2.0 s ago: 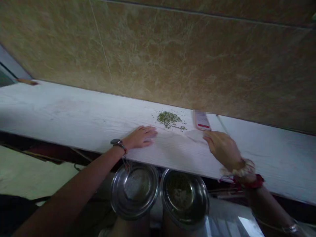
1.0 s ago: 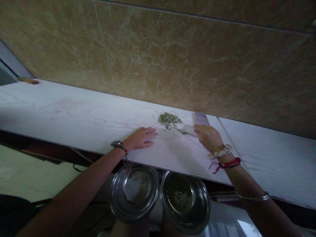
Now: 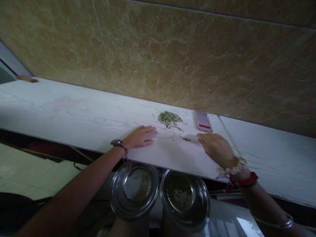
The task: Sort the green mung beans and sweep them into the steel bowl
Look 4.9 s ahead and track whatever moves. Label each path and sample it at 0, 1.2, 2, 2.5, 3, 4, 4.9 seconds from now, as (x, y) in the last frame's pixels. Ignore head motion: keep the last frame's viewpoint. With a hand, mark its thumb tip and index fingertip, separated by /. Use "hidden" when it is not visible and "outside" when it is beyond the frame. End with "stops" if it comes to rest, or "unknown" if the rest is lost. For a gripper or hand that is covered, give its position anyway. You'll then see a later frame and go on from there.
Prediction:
clear plastic scraper: (191, 138) (194, 143) (195, 149) (197, 149) (199, 148) (198, 150) (200, 151)
small cluster of green mung beans: (186, 139) (187, 142) (187, 147) stops
right hand: (200, 139)/(195, 138) (203, 144)/(198, 143) (205, 150)/(199, 148) (207, 149)/(203, 148) (210, 149)/(205, 148) (210, 152)/(204, 150) (211, 152)/(206, 151)

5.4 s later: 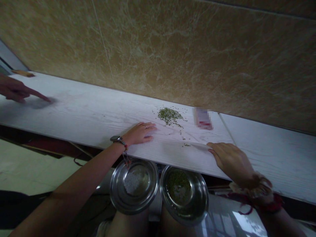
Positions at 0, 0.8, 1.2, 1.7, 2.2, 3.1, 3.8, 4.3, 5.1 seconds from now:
clear plastic scraper: (200, 147) (202, 144) (195, 141) (191, 142) (192, 146) (195, 148) (199, 148) stops
right hand: (211, 147)/(206, 147) (211, 146)/(207, 143) (204, 142)/(201, 140) (201, 142)/(196, 141) (203, 146)/(197, 145) (207, 149)/(199, 148) (209, 150)/(203, 148) stops

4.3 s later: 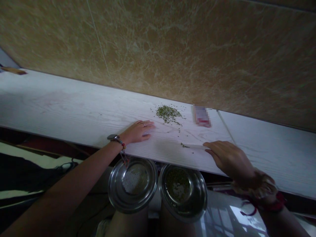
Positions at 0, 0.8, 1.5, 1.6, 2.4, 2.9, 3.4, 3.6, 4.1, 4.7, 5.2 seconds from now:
clear plastic scraper: (197, 147) (196, 148) (196, 147) (196, 146) (196, 143) (192, 143) (192, 142) (195, 141) (189, 145) (198, 137) (197, 139)
right hand: (207, 147)/(202, 147) (207, 148)/(202, 147) (206, 148)/(202, 147) (207, 147)/(202, 146) (205, 144)/(200, 143) (202, 144)/(197, 143) (202, 143)/(197, 142) (204, 142)/(200, 141) (198, 146)/(194, 146) (208, 138)/(204, 136) (206, 139)/(202, 139)

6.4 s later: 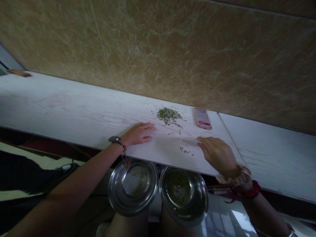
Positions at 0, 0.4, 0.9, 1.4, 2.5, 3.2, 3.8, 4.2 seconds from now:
clear plastic scraper: (191, 142) (190, 137) (191, 135) (187, 138) (173, 132) (181, 143) (190, 144) (190, 148)
left hand: (151, 138)/(156, 130) (151, 137)/(155, 130) (151, 138)/(156, 130) (151, 137)/(155, 130) (152, 138)/(155, 130) (151, 138)/(155, 130) (151, 137)/(156, 130) (154, 142)/(159, 141)
right hand: (199, 143)/(195, 141) (198, 139)/(195, 136) (200, 137)/(196, 135) (195, 138)/(192, 138) (181, 134)/(176, 135) (191, 142)/(184, 144) (200, 142)/(194, 142) (203, 149)/(195, 148)

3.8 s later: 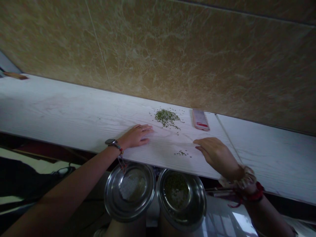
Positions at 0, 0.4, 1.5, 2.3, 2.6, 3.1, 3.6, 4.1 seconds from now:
clear plastic scraper: (187, 146) (187, 150) (186, 156) (181, 151) (177, 152) (187, 167) (195, 158) (193, 172)
small cluster of green mung beans: (182, 153) (183, 154) (184, 158) (180, 162) (180, 163) hidden hidden hidden
left hand: (149, 140)/(153, 132) (151, 145)/(156, 143) (152, 151)/(159, 141) stops
right hand: (197, 145)/(191, 145) (200, 151)/(192, 151) (195, 158)/(191, 158) (191, 152)/(185, 151) (188, 152)/(182, 155) (199, 166)/(194, 170) (206, 159)/(200, 156) (206, 177)/(201, 181)

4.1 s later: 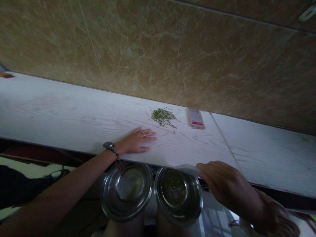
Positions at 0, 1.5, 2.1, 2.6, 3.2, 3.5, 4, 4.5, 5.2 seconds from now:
clear plastic scraper: (189, 169) (181, 136) (182, 136) (185, 138) (185, 140) (183, 141) (182, 147) (180, 167) (189, 133)
right hand: (201, 173)/(196, 177) (190, 135)/(185, 135) (190, 135)/(186, 135) (193, 136)/(189, 137) (194, 138)/(190, 139) (191, 139)/(188, 139) (191, 145)/(187, 146) (190, 170)/(188, 175) (196, 134)/(192, 132)

